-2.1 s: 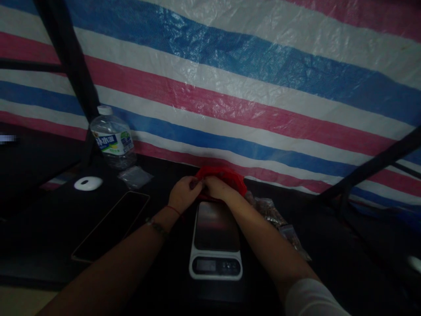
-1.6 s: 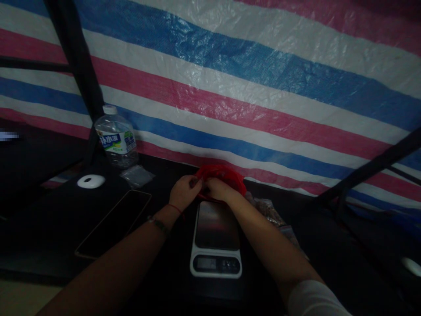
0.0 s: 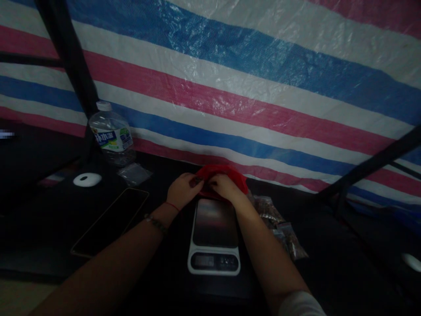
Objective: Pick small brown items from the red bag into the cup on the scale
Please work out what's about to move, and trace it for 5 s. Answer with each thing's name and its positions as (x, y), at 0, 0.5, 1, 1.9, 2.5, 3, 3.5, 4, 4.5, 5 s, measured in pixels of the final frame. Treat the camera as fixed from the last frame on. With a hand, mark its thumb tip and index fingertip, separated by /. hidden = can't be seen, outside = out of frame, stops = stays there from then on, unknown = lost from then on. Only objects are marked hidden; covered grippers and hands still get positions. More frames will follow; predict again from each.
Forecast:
right hand: (212, 185)/(206, 185) (208, 190)/(203, 190) (206, 179)/(200, 178) (204, 189)/(202, 192) (208, 175)/(204, 177) (210, 182)/(204, 181) (214, 181)/(205, 181) (212, 181)/(206, 181) (210, 181)/(204, 179) (216, 183)/(210, 184)

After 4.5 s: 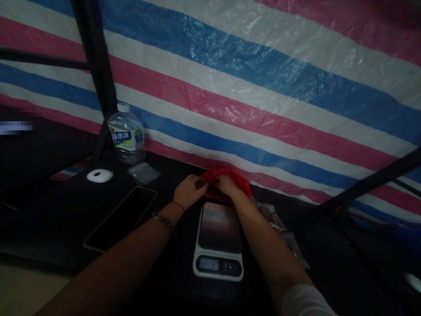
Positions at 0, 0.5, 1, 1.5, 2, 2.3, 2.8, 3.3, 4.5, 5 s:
left hand: (207, 184)/(204, 184) (210, 188)/(207, 187) stops
right hand: (215, 185)/(209, 183) (221, 188)/(215, 188) (218, 189)/(212, 186) (218, 187)/(212, 183) (223, 188)/(218, 187) (215, 184)/(209, 185) (225, 188)/(217, 188) (221, 191)/(216, 191) (224, 190)/(220, 191) (224, 191)/(221, 191)

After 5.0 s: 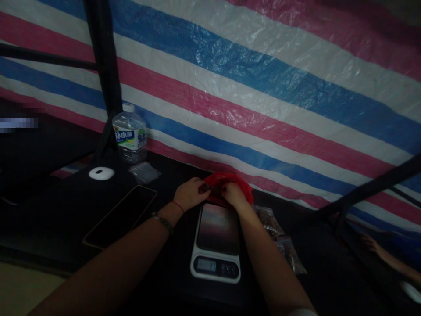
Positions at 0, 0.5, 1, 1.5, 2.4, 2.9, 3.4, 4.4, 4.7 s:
right hand: (224, 193)/(220, 193) (223, 189)/(220, 189) (225, 188)/(219, 188) (212, 185)/(204, 184) (222, 193)/(215, 193) (225, 198)/(221, 198) (225, 197)/(222, 199) (221, 183)/(216, 183) (226, 187)/(220, 187)

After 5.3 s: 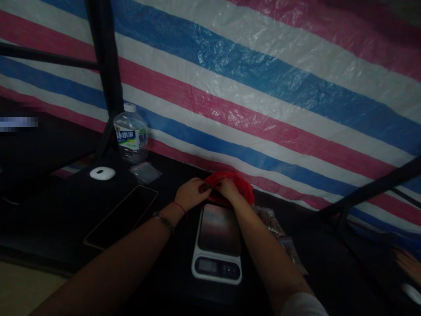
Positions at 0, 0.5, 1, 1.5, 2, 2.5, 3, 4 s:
small clear cup: (204, 187) (203, 187) (204, 187) (203, 187) (223, 199) (223, 216) stops
small clear zip bag of brown items: hidden hidden hidden hidden hidden (211, 194) (213, 196) (226, 194)
left hand: (210, 190)/(208, 188) (210, 190)/(207, 188) (211, 190)/(208, 189) (210, 190)/(208, 186) (222, 204)/(224, 191) (208, 193)/(217, 179) (210, 192)/(217, 182) (216, 191)/(214, 184)
right hand: (216, 187)/(213, 184) (225, 188)/(221, 188) (228, 190)/(225, 190) (229, 189)/(225, 189) (225, 209)/(223, 192) (234, 206)/(227, 193) (219, 196)/(216, 201) (234, 198)/(226, 190)

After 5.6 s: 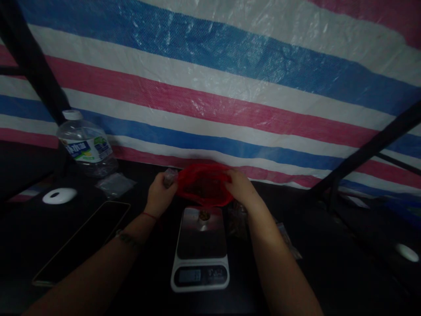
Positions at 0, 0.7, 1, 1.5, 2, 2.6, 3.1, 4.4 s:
small clear zip bag of brown items: (170, 178) (172, 182) (179, 190) (178, 186) stops
left hand: (177, 182)/(172, 182) (180, 185)/(173, 176) (187, 193)/(181, 178) (185, 188)/(181, 183) (184, 191)/(182, 185) (184, 190)/(181, 186) (184, 190)/(181, 186) (186, 190)/(182, 180)
right hand: (225, 182)/(216, 177) (205, 227)/(203, 208) (207, 223)/(203, 210) (205, 196)/(196, 196) (196, 198)/(190, 198) (196, 198)/(192, 200) (197, 198)/(194, 200) (222, 205)/(213, 204)

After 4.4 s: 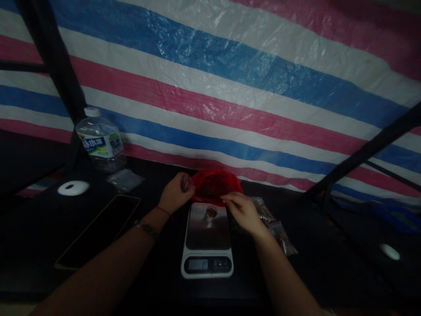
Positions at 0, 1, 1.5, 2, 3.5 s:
small clear cup: (210, 214) (210, 214) (214, 215) (218, 200) hidden
small clear zip bag of brown items: (185, 183) (192, 188) (196, 190) (202, 197) (186, 200)
left hand: (193, 187)/(189, 178) (201, 193)/(196, 180) (203, 196)/(200, 182) (210, 205)/(208, 189) (185, 180)/(203, 189)
right hand: (228, 201)/(219, 200) (231, 205)/(222, 201) (209, 222)/(209, 209) (215, 210)/(221, 191) (206, 199)/(200, 183)

